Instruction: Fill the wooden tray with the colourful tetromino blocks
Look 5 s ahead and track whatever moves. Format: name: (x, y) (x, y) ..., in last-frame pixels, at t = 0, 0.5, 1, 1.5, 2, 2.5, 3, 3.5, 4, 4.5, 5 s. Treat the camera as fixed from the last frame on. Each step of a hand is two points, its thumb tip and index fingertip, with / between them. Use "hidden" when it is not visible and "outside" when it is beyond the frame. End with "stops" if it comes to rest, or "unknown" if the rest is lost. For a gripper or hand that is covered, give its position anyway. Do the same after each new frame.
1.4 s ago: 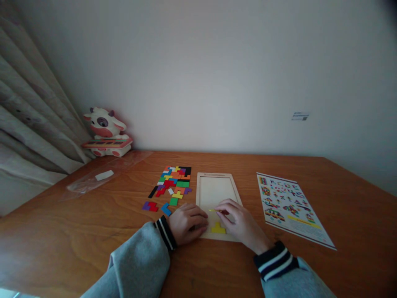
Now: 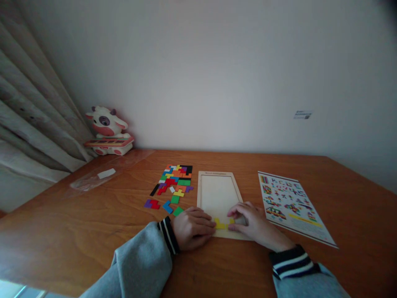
blue L-shaped block: (167, 207) (167, 207) (167, 206) (167, 206) (167, 201) (166, 201) (165, 201) (176, 192) (217, 209) (218, 207) (222, 206)
blue L-shaped block: hidden hidden (186, 226) (186, 226) (186, 226) (186, 226) (184, 225) (226, 192) (232, 192) (233, 208) (229, 208)
left hand: (211, 237)/(217, 235) (212, 239)/(217, 237) (192, 203)/(197, 199) (172, 214)/(174, 200) (170, 206)/(175, 197) (171, 207)/(174, 193) (167, 210)/(168, 194) (180, 195)/(183, 188) (220, 207)/(220, 202) (210, 216)/(220, 212) (210, 220)/(223, 213)
right hand: (228, 226)/(230, 217) (226, 232)/(228, 224) (227, 207)/(228, 212) (230, 205)/(229, 209) (229, 207)/(228, 210) (191, 222)/(193, 220) (185, 233)/(188, 224) (224, 193)/(224, 194) (235, 195)/(232, 194) (232, 200)/(230, 199) (230, 203)/(225, 199)

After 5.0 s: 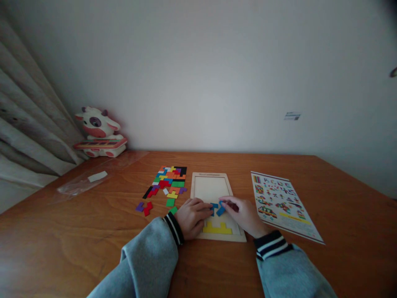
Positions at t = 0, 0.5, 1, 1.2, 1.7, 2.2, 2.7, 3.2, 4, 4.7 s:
blue L-shaped block: (214, 207) (212, 207) (211, 205) (210, 203) (204, 205) (205, 201) (203, 208) (206, 213) (214, 211) (212, 219)
blue L-shaped block: (221, 209) (220, 208) (219, 200) (220, 201) (220, 201) (220, 200) (216, 202) (218, 200) (218, 211) (217, 215)
left hand: (203, 222)/(215, 214) (203, 221)/(215, 213) (204, 217)/(213, 210) (205, 216)/(213, 209) (207, 213)/(206, 206) (205, 204)/(207, 200) (201, 200)/(204, 199) (206, 206)/(206, 209) (211, 227)/(217, 220) (207, 227)/(211, 219)
right hand: (222, 203)/(218, 200) (218, 211)/(214, 205) (220, 204)/(217, 202) (223, 200)/(220, 202) (226, 198)/(224, 199) (224, 199)/(221, 192) (221, 201)/(221, 203) (222, 202)/(224, 207) (220, 211)/(215, 203) (218, 217)/(214, 209)

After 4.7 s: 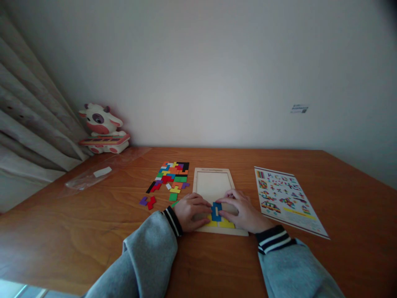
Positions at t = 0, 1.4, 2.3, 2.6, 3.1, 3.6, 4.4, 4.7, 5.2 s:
yellow T-shaped block: (226, 223) (226, 223) (236, 226) stops
yellow T-shaped block: (212, 223) (212, 223) (224, 227) (221, 226) stops
blue L-shaped block: (215, 213) (216, 213) (225, 217) stops
blue L-shaped block: (219, 209) (219, 210) (228, 214) stops
left hand: (209, 221)/(214, 213) (211, 224)/(216, 217) (224, 231)/(226, 220) (223, 231)/(226, 221) (222, 230)/(226, 221) (223, 231)/(227, 222) (177, 195)/(183, 191) (169, 193)/(174, 187) (175, 199)/(178, 192)
right hand: (220, 211)/(216, 203) (223, 213)/(219, 204) (228, 209)/(222, 201) (226, 212)/(222, 201) (226, 213)/(223, 205) (225, 213)/(223, 204) (235, 193)/(232, 192) (233, 196)/(230, 195) (232, 196)/(230, 196)

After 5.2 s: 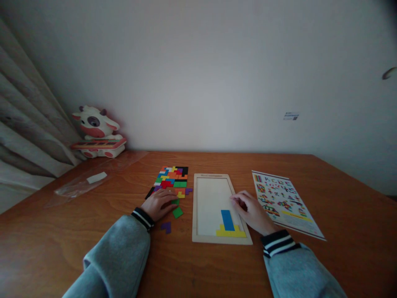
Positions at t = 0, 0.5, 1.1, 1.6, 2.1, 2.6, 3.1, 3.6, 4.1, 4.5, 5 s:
small white block: (171, 193) (171, 193) (171, 193) (184, 197) (198, 201) (215, 207) (225, 207) stops
left hand: (176, 205)/(179, 198) (178, 209)/(181, 201) (162, 190)/(160, 183) (172, 198)/(175, 196) (174, 194)/(178, 192) (208, 214)/(216, 213) (218, 235)/(224, 222) (218, 234)/(223, 224) (218, 235)/(224, 228) stops
right hand: (233, 201)/(231, 201) (233, 201)/(230, 201) (232, 202)/(230, 202) (233, 202)/(229, 202) (234, 202)/(229, 199) (216, 209)/(212, 207) (228, 203)/(224, 203) (224, 205)/(223, 205) (225, 207)/(223, 207) stops

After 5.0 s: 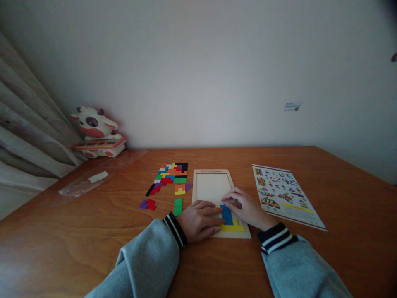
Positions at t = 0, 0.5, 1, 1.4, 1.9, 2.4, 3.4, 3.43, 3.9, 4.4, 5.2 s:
red zigzag block: (167, 181) (167, 181) (167, 181) (167, 181) (167, 184) (168, 187) (168, 191) (168, 191) (168, 191) hidden hidden
left hand: (218, 231)/(225, 222) (218, 232)/(226, 223) (219, 231)/(225, 223) (200, 203)/(205, 194) (173, 187)/(174, 183) (170, 187)/(173, 182) (173, 192)/(175, 186) (173, 192)/(175, 187) (174, 191)/(175, 186) (177, 192)/(182, 184) (184, 196)/(187, 193)

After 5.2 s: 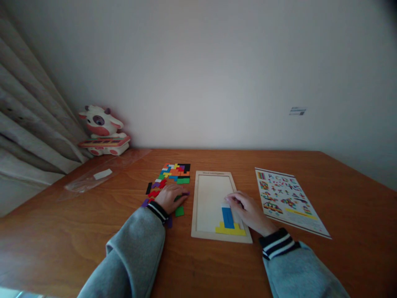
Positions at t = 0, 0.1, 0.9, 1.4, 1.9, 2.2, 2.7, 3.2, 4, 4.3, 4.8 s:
small purple L-shaped block: (187, 194) (187, 194) (210, 205) (216, 203) (225, 197) (223, 198) (224, 200) stops
left hand: (186, 196)/(189, 193) (186, 196)/(189, 191) (206, 209)/(209, 205) (215, 214)/(217, 202) (225, 234)/(229, 217) (225, 234)/(229, 221) (224, 234)/(229, 221) (214, 216)/(217, 206) (180, 212)/(181, 195) (174, 198)/(179, 196) (175, 194)/(179, 186)
right hand: (228, 199)/(226, 201) (228, 199)/(226, 202) (221, 208)/(220, 203) (220, 204)/(220, 202) (228, 195)/(225, 193) (226, 196)/(224, 194) (225, 199)/(224, 197) (228, 195)/(225, 194) stops

